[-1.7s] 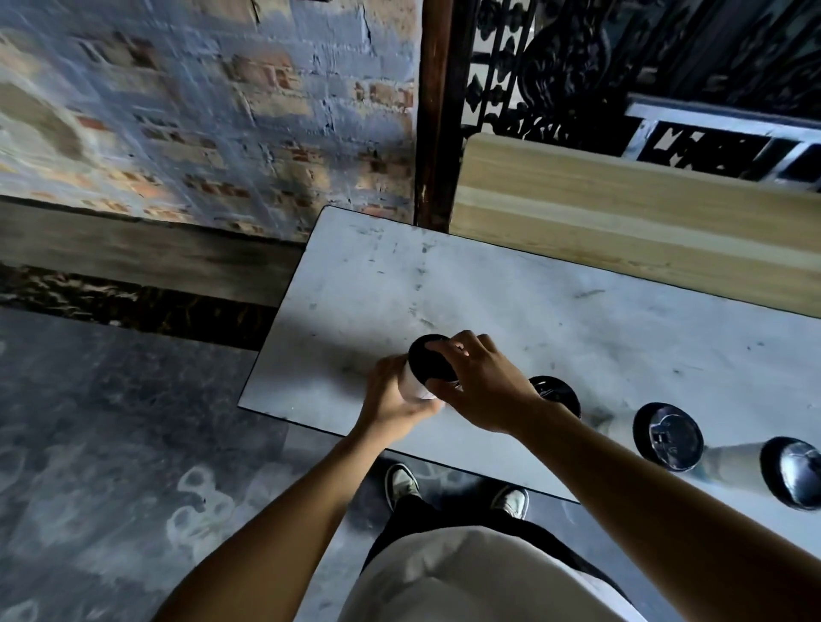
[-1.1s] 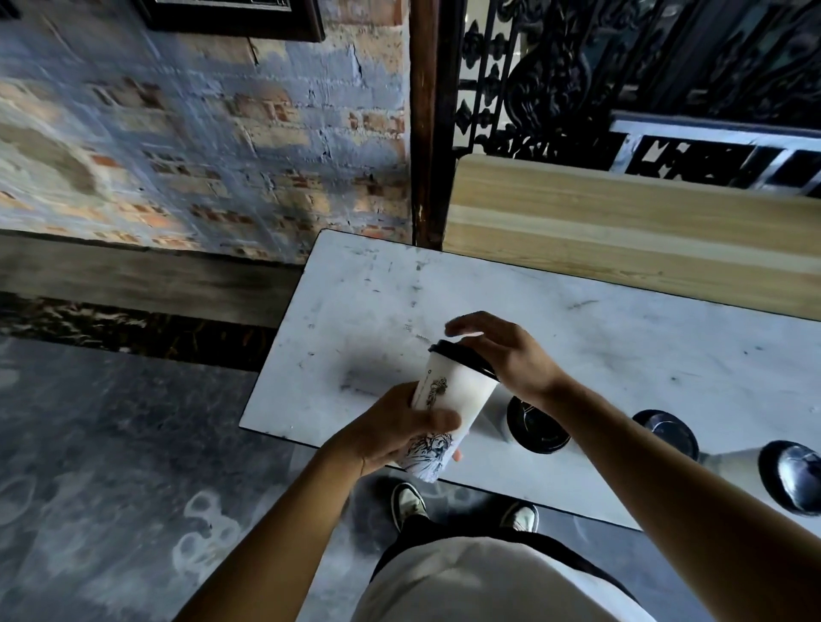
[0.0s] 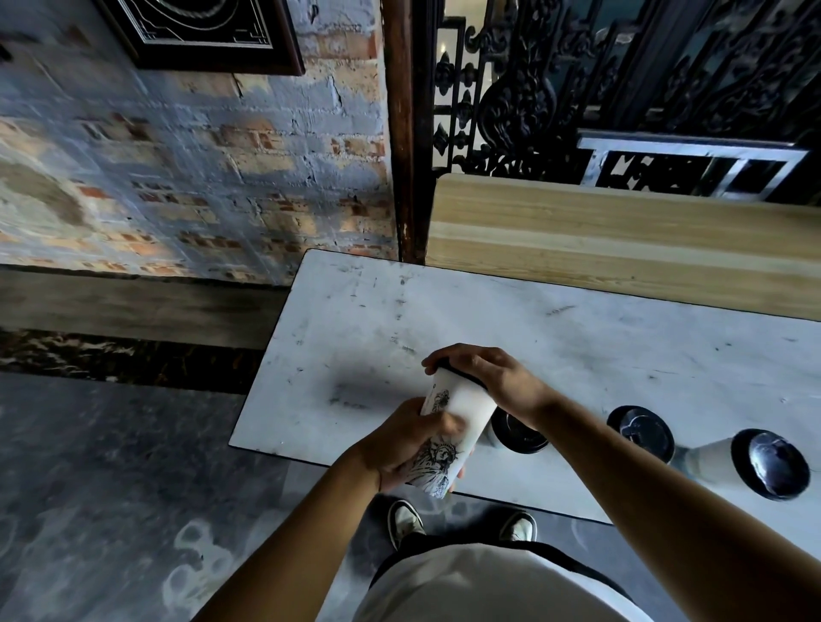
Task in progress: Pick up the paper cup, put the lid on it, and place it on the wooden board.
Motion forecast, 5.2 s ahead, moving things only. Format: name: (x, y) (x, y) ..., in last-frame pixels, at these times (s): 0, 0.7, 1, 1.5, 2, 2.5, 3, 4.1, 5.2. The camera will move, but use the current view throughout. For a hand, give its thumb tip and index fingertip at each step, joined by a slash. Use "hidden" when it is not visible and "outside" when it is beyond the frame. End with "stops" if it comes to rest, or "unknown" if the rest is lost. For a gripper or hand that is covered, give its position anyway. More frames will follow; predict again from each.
white paper cup with black lid: (449, 426) (442, 391) (455, 396) (467, 386) (468, 377) (470, 369) (473, 375) (460, 346) (470, 339)
left hand: (468, 430)/(474, 431) (413, 353)/(446, 381) (419, 355)/(444, 398) (421, 376)/(440, 353) (429, 373)/(439, 349) (435, 373)/(441, 350) (432, 383)/(448, 370) (442, 367)/(429, 345) (441, 362)/(433, 336)
right hand: (453, 359)/(429, 368) (471, 372)/(438, 370) (475, 387)/(461, 358) (482, 375)/(465, 365) (507, 359)/(490, 333) (491, 370)/(491, 334) (482, 378)/(479, 351) (482, 379)/(484, 327) (490, 375)/(483, 328)

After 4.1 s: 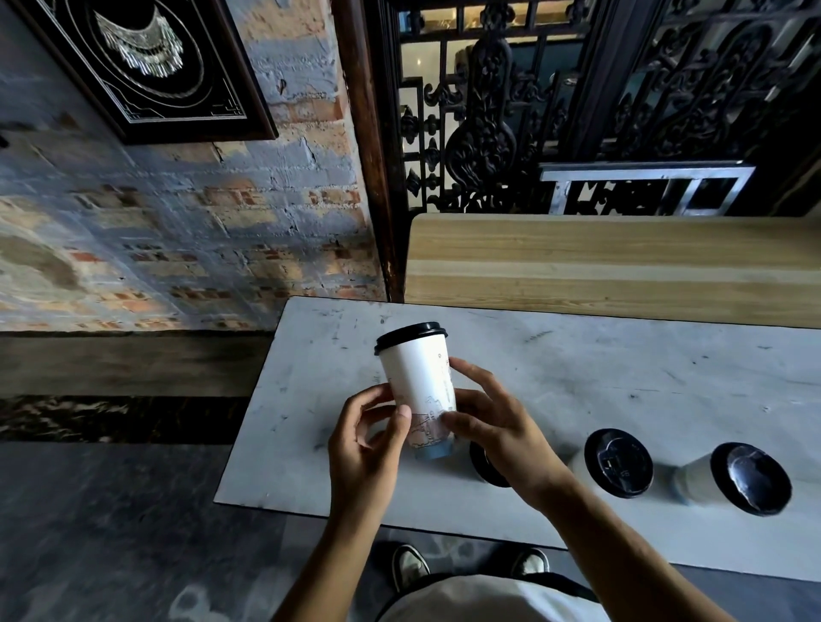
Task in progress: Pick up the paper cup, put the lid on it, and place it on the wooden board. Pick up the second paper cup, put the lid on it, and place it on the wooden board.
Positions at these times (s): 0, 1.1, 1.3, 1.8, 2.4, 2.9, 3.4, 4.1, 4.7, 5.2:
white paper cup with black lid: (419, 387) (431, 379) (438, 372) (436, 284) (424, 237) (421, 241) stops
white paper cup with black lid: (486, 466) (486, 466) (486, 466) (486, 466) (486, 466) (486, 466) (486, 466) (486, 466) (504, 441) (513, 421)
left hand: (407, 408)/(393, 388) (407, 403)/(398, 378) (416, 395)/(405, 371) (433, 314)/(415, 295) (417, 267)/(411, 247) (420, 269)/(411, 250) (407, 284)/(394, 270) (462, 479)/(447, 413) (508, 480)/(494, 439) (502, 455)/(484, 417)
right hand: (447, 418)/(447, 366) (456, 412)/(448, 365) (459, 402)/(451, 361) (446, 318)/(449, 280) (427, 262)/(434, 239) (420, 265)/(430, 249) (439, 279)/(453, 257) (501, 435)/(495, 404) (525, 432)/(510, 403) (536, 369)/(514, 367)

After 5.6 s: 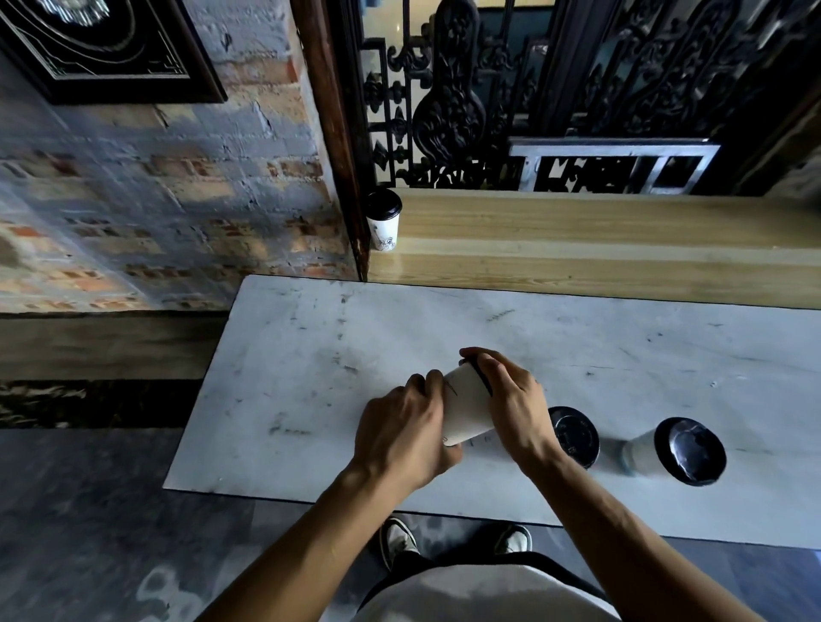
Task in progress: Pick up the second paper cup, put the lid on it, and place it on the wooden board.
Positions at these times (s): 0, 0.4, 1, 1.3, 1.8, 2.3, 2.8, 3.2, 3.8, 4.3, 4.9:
white paper cup with black lid: (459, 405) (444, 394) (449, 394) (453, 393) (461, 383) (468, 381) (468, 374) (471, 372) (476, 366) (478, 362) (481, 352)
left hand: (450, 431)/(434, 391) (459, 384)/(440, 376) (431, 360)/(460, 383) (439, 358)/(419, 362) (437, 351)/(427, 332) (441, 349)/(428, 333) (441, 343)/(425, 326) (453, 349)/(428, 321) (444, 351)/(446, 332) (453, 353)/(450, 331) (455, 343)/(452, 324)
right hand: (484, 353)/(457, 352) (501, 346)/(471, 334) (477, 377)/(462, 340) (476, 374)/(466, 340) (484, 360)/(480, 315) (488, 360)/(485, 324) (487, 351)/(491, 312) (491, 350)/(478, 332) (501, 357)/(492, 319) (492, 362)/(487, 333) (512, 356)/(498, 321)

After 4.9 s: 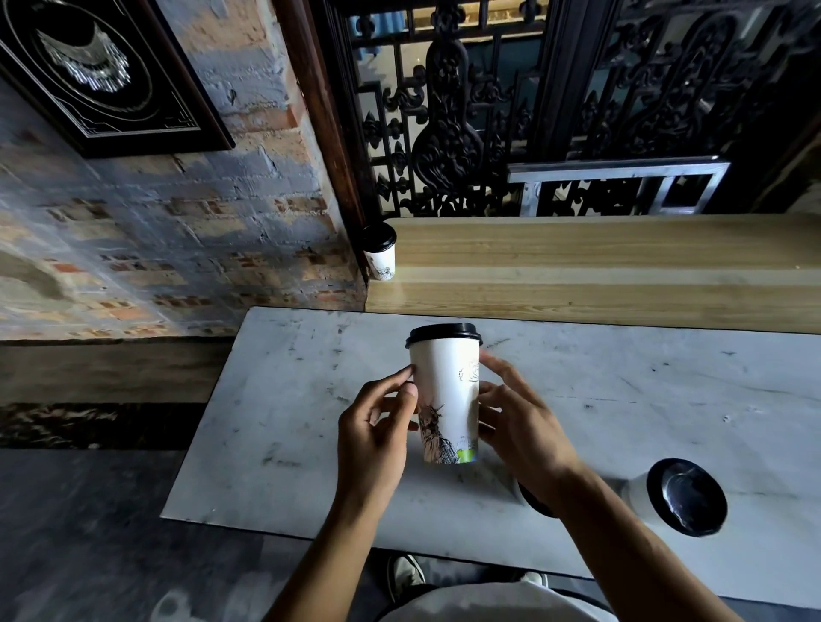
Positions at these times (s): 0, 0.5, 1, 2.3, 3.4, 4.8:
white paper cup with black lid: (446, 392) (447, 394) (442, 383) (442, 376) (492, 353) (449, 246)
left hand: (415, 385)/(412, 366) (407, 399)/(415, 377) (413, 394)/(416, 374) (418, 391)/(415, 372) (455, 385)/(457, 358) (442, 288)/(429, 264)
right hand: (481, 396)/(467, 360) (460, 401)/(452, 372) (475, 401)/(471, 358) (463, 402)/(471, 353) (500, 394)/(493, 353) (458, 286)/(467, 259)

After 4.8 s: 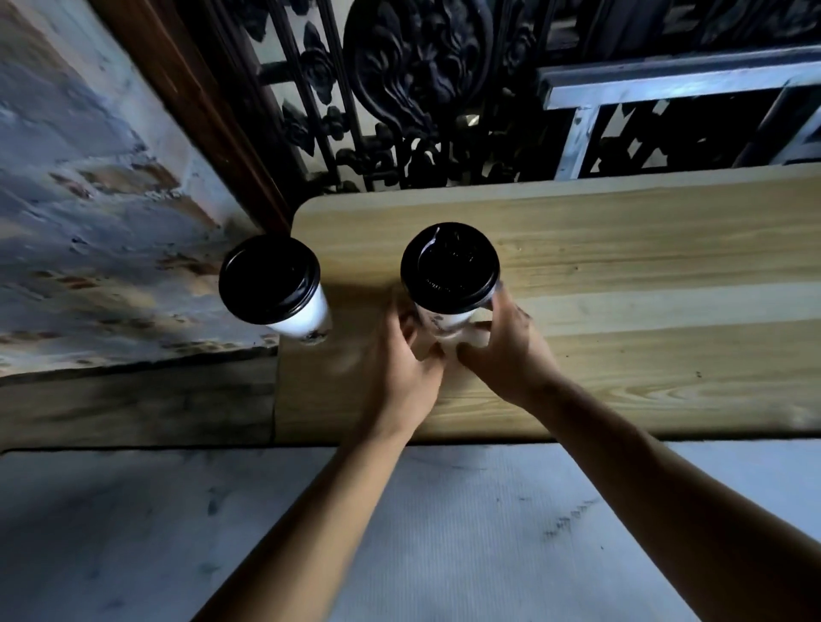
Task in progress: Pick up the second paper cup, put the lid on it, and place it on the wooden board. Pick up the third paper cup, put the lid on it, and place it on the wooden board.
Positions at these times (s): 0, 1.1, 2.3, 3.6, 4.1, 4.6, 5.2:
white paper cup with black lid: (449, 282) (473, 319) stops
left hand: (433, 354)/(401, 301) outside unknown

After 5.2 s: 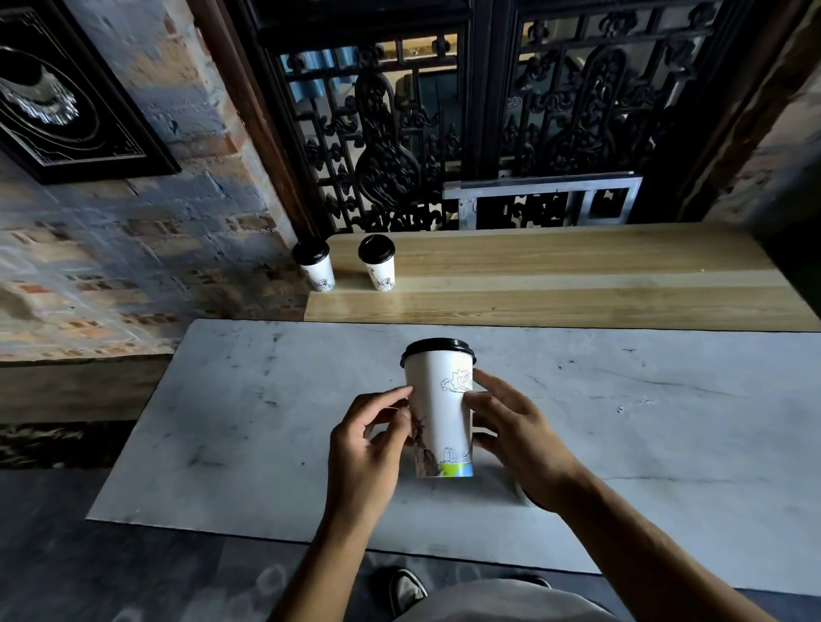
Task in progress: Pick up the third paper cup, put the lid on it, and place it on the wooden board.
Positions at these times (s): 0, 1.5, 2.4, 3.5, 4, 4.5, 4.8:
white paper cup with black lid: (441, 408) (439, 409) (444, 404) (457, 388) (468, 370) (454, 295) (447, 260)
left hand: (402, 413)/(410, 390) (410, 424)/(406, 403) (420, 421)/(411, 399) (428, 409)/(424, 384) (450, 399)/(445, 366) (455, 315)/(441, 297) (437, 289)/(430, 267)
right hand: (467, 400)/(458, 374) (474, 414)/(464, 378) (471, 420)/(471, 373) (490, 411)/(483, 371) (490, 395)/(478, 364) (457, 312)/(459, 293) (451, 280)/(456, 258)

